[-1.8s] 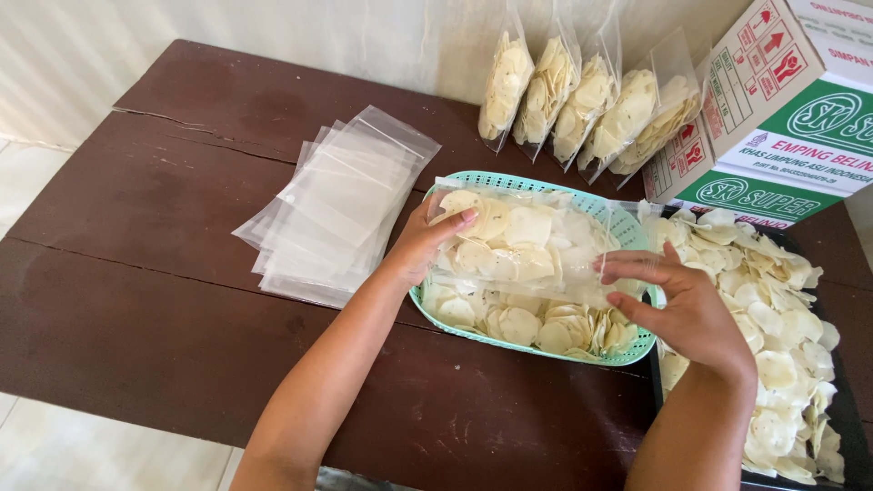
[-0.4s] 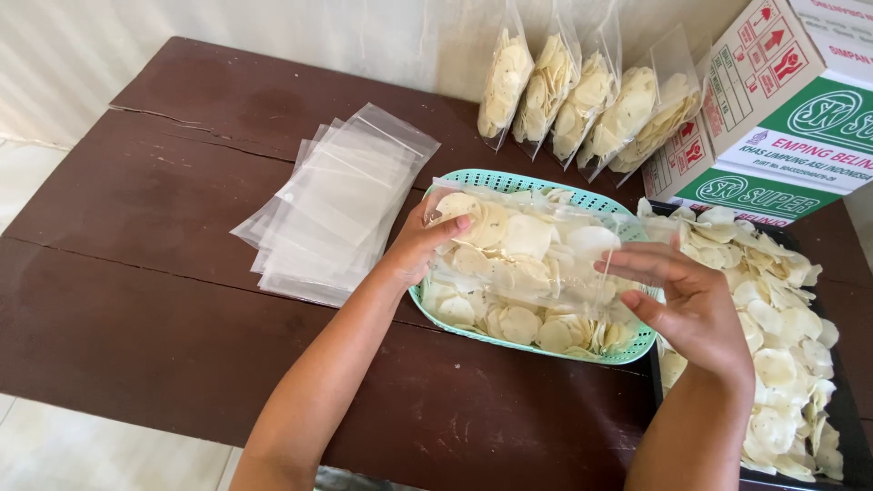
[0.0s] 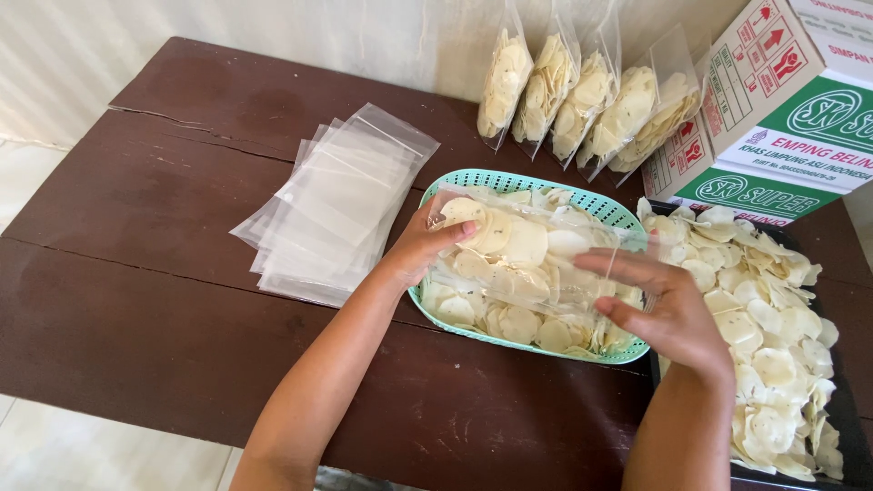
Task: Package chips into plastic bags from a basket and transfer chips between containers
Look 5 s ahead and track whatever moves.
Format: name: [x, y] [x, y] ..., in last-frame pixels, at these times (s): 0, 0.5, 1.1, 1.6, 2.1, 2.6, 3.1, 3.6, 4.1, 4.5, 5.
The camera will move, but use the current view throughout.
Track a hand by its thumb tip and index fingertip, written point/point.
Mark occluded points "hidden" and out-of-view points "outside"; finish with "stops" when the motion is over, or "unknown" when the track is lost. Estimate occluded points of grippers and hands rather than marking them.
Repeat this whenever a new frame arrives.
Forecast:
clear plastic bag partly filled with chips: [532, 252] [533, 245] [533, 249] [525, 219] [514, 198] [515, 201] [517, 200] [518, 200] [529, 228] [530, 242] [531, 261]
round white chip: [569, 244] [558, 230] hidden hidden hidden hidden hidden hidden hidden hidden hidden
round white chip: hidden hidden hidden hidden hidden hidden [534, 316] [579, 287] [640, 245] [609, 275] [577, 308]
left hand: [471, 230]/[472, 204] [469, 221]/[466, 197] [475, 225]/[471, 202] [459, 207]/[450, 188] [448, 196]/[430, 178] [454, 195]/[435, 175] [454, 197]/[436, 178] [448, 199]/[442, 178] [457, 210]/[453, 191] [463, 216]/[460, 196] [476, 228]/[472, 206]
right hand: [591, 312]/[580, 264] [598, 312]/[589, 260] [578, 336]/[556, 261] [629, 266]/[633, 243] [537, 316]/[529, 305] [552, 282]/[556, 279] [531, 328]/[539, 320] [592, 292]/[588, 277] [656, 262]/[668, 236] [630, 282]/[631, 264] [606, 311]/[596, 299]

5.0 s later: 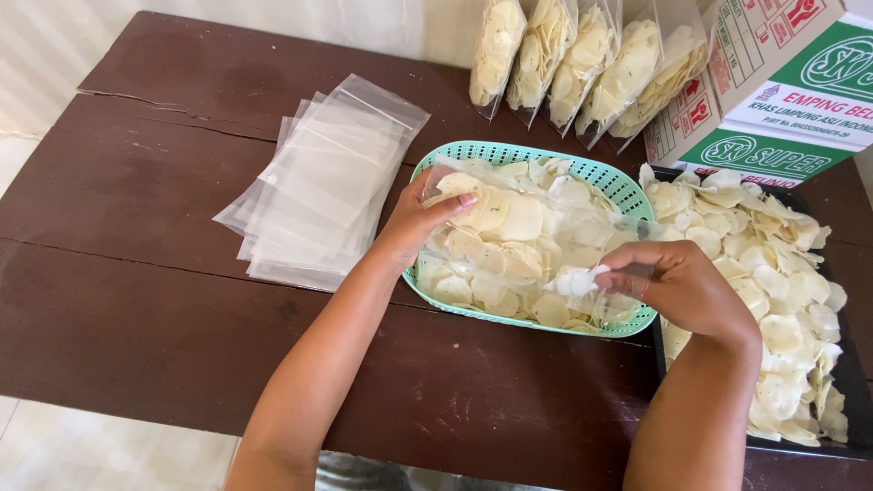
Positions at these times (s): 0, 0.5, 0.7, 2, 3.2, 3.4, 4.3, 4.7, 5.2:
clear plastic bag partly filled with chips: [529, 235] [528, 229] [528, 225] [528, 228] [528, 226] [526, 217] [528, 219] [528, 220] [531, 230]
round white chip: [578, 281] [565, 269] [585, 253] [574, 267] hidden hidden hidden hidden hidden
left hand: [470, 202]/[466, 180] [467, 194]/[463, 175] [466, 196]/[463, 174] [464, 199]/[462, 177] [463, 197]/[460, 175] [457, 189]/[453, 167] [455, 193]/[452, 169] [455, 194]/[453, 170] [465, 200]/[462, 174]
right hand: [609, 283]/[598, 271] [593, 279]/[586, 256] [609, 261]/[611, 245] [602, 265]/[595, 247] [615, 271]/[612, 255] [642, 258]/[645, 237] [635, 223]/[651, 217] [632, 228]/[645, 221] [599, 267]/[572, 234]

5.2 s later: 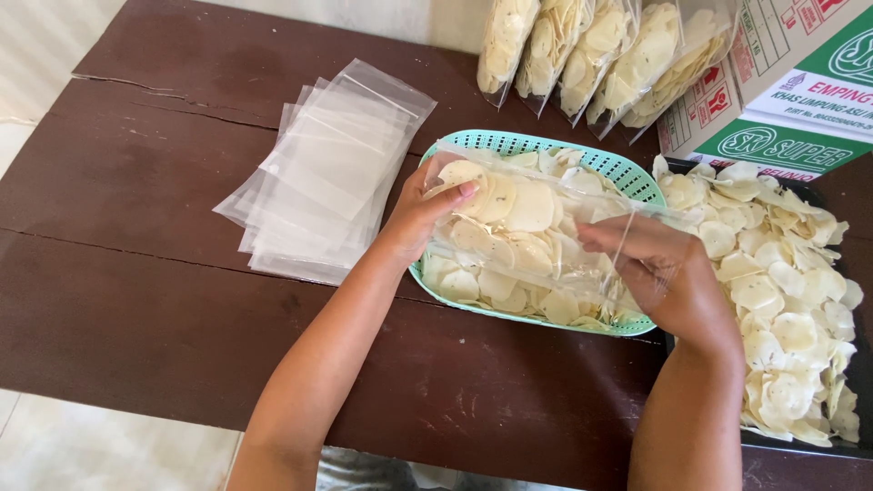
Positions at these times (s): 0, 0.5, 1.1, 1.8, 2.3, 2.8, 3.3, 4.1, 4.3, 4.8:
clear plastic bag partly filled with chips: [539, 224] [531, 181] [528, 176] [531, 176] [529, 176] [530, 172] [533, 204] stops
round white chip: hidden hidden hidden hidden [544, 275] [635, 238] [616, 221] [585, 220] [582, 212] [580, 206]
left hand: [471, 192]/[468, 165] [451, 169]/[442, 149] [448, 165]/[431, 144] [451, 163]/[434, 144] [448, 165]/[432, 146] [446, 165]/[439, 142] [459, 179]/[456, 158] [468, 186]/[465, 161] stops
right hand: [608, 263]/[582, 229] [692, 223]/[674, 205] [593, 237]/[626, 226] [543, 287]/[549, 272] [544, 297]/[537, 280] [662, 243]/[660, 231] [642, 242]/[644, 221] [611, 228]/[622, 225] [619, 231]/[623, 202] [639, 243]/[618, 223]

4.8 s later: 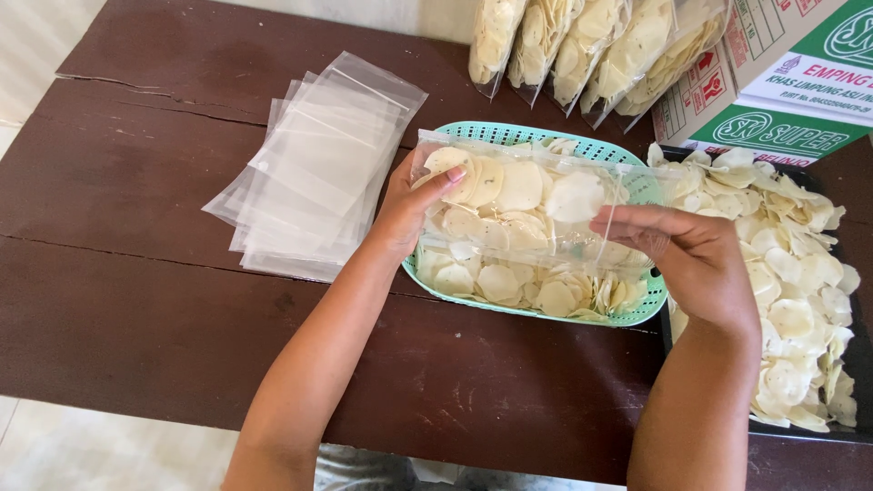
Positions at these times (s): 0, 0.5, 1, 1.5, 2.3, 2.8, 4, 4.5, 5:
clear plastic bag partly filled with chips: [529, 202] [528, 198] [523, 174] [525, 173] [525, 172] [524, 171] [532, 192] stops
round white chip: [574, 196] [566, 186] [550, 152] [553, 152] [552, 150] [551, 150] [564, 176] stops
small bunch of pale chips: hidden hidden [498, 284] [498, 284] [498, 284] [502, 287] [654, 197] [666, 193] [623, 195]
left hand: [458, 177]/[455, 154] [456, 174]/[452, 153] [441, 161]/[426, 143] [442, 161]/[428, 144] [441, 161]/[427, 142] [442, 161]/[426, 141] [453, 171]/[451, 151] stops
right hand: [634, 233]/[613, 213] [645, 222]/[624, 201] [595, 248]/[597, 251] [548, 265]/[557, 264] [507, 281]/[512, 266] [506, 293]/[504, 273] [651, 214]/[666, 169] [665, 207]/[685, 175] [639, 212]/[660, 197]

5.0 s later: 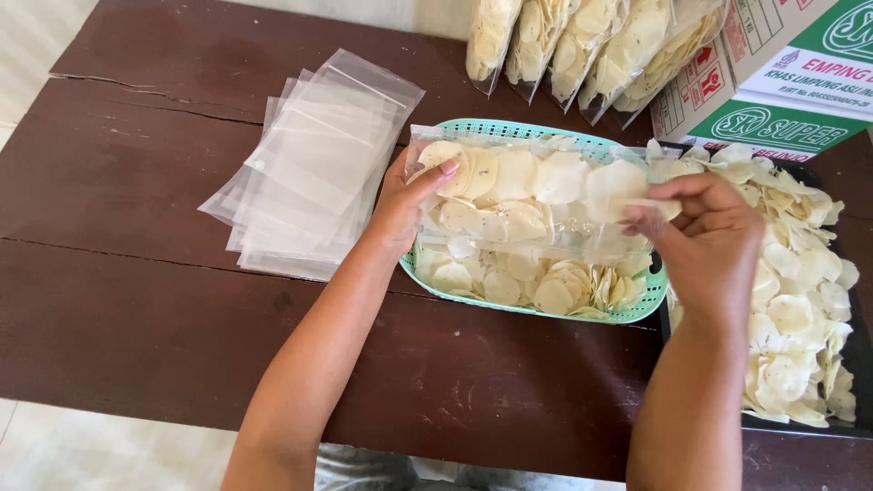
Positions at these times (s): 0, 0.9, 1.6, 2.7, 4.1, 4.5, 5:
clear plastic bag partly filled with chips: [532, 194] [567, 155] [565, 175] [562, 175] [569, 196] stops
small bunch of pale chips: [621, 191] [620, 138] hidden hidden hidden hidden hidden
left hand: [450, 170]/[448, 148] [482, 188]/[463, 147] [495, 146]/[497, 143] [512, 154]/[516, 148] [520, 229]/[532, 161] [481, 195]/[523, 148] [493, 205]/[526, 150]
right hand: [636, 208]/[657, 193] [649, 186]/[657, 193] [647, 184]/[642, 189] [614, 194]/[616, 189] [733, 250]/[647, 219] [634, 241]/[620, 196] [643, 267]/[594, 208]

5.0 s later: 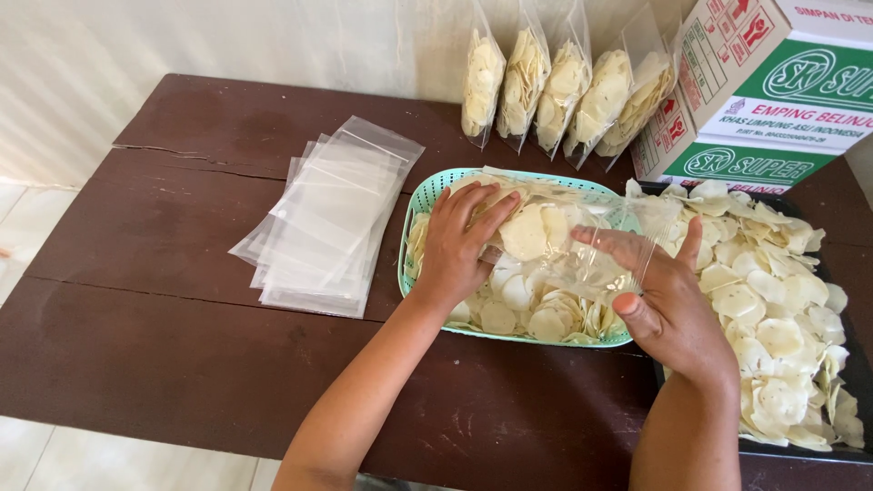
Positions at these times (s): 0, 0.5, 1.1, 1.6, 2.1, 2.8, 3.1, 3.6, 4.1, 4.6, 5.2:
clear plastic bag partly filled with chips: [562, 235] [561, 231] [560, 225] [533, 180] [535, 189] [537, 189] [544, 198] [563, 218] [563, 219] [561, 223] [561, 227]
round pale chip: hidden hidden hidden hidden hidden [653, 210] [657, 203] [598, 199] [596, 201] [591, 209] [587, 213]
left hand: [493, 244]/[517, 195] [486, 236]/[516, 192] [500, 236]/[512, 189] [491, 214]/[477, 167] [495, 216]/[484, 171] [493, 221]/[484, 175] [498, 227]/[492, 180] [502, 235]/[508, 186] [507, 235]/[529, 194] [506, 230]/[526, 196] [501, 233]/[540, 204]
right hand: [619, 294]/[579, 243] [633, 282]/[602, 217] [649, 256]/[596, 217] [579, 261]/[560, 256] [567, 262]/[550, 250] [686, 210]/[692, 195] [686, 214]/[687, 210] [657, 258]/[631, 243] [648, 258]/[647, 240] [644, 265]/[647, 238] [638, 239]/[605, 242]

